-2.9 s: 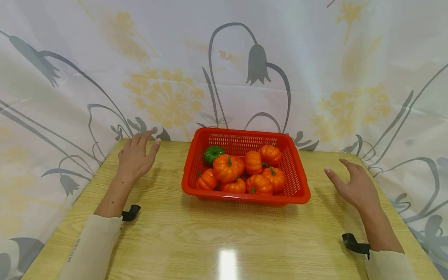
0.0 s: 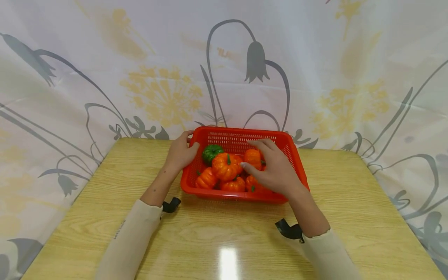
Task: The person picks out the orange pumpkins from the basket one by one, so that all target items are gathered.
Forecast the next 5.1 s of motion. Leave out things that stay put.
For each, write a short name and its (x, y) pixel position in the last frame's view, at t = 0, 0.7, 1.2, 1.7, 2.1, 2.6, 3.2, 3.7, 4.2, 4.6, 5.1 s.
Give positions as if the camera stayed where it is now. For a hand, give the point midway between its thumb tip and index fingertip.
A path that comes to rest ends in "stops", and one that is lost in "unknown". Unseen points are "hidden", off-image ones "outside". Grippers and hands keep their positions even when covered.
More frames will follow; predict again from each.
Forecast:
small orange pumpkin: (225, 166) (225, 166) (226, 166) (226, 166) (227, 165) (233, 163) (243, 164) (259, 162) (275, 154) (288, 148) (299, 145)
right hand: (246, 154) (226, 162) (223, 164) (224, 164) (225, 164) (230, 162) (240, 163) (256, 162) (273, 153) (285, 148) (297, 144)

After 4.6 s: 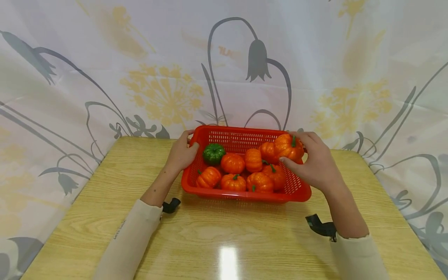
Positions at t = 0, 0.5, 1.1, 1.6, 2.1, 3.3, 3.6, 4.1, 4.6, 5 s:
small orange pumpkin: (289, 148) (301, 145) (309, 146) (315, 148) (315, 153) (311, 160) stops
right hand: (286, 147) (298, 143) (306, 144) (313, 145) (314, 151) (311, 159) (311, 159) unknown

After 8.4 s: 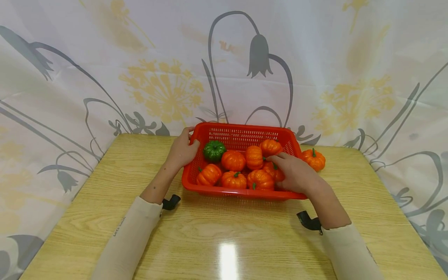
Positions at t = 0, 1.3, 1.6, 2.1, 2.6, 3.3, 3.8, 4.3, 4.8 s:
small orange pumpkin: (274, 173) (288, 157) (297, 154) (315, 149) (328, 146) (335, 149) (339, 155) (336, 160) (334, 160)
right hand: (273, 171) (289, 157) (296, 153) (314, 146) (328, 141) (336, 148) (340, 154) (335, 158) (333, 158)

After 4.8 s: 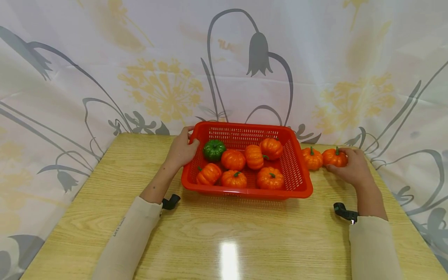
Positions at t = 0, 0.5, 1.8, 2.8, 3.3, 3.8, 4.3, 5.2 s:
small orange pumpkin: (270, 179) (270, 179) (270, 179) (270, 179) (270, 178) (271, 177) (276, 169) (301, 155)
right hand: (334, 157) (334, 148) (292, 157) (271, 177) (271, 178) (272, 176) (277, 169) (303, 156)

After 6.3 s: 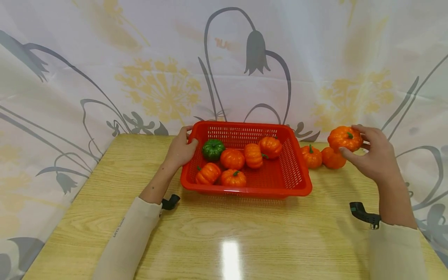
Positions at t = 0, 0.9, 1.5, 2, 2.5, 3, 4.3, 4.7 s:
small orange pumpkin: (344, 139) (360, 146) (362, 154) (358, 157) stops
right hand: (347, 137) (364, 143) (366, 152) (362, 155) (361, 153) (362, 143) (277, 151) (257, 163)

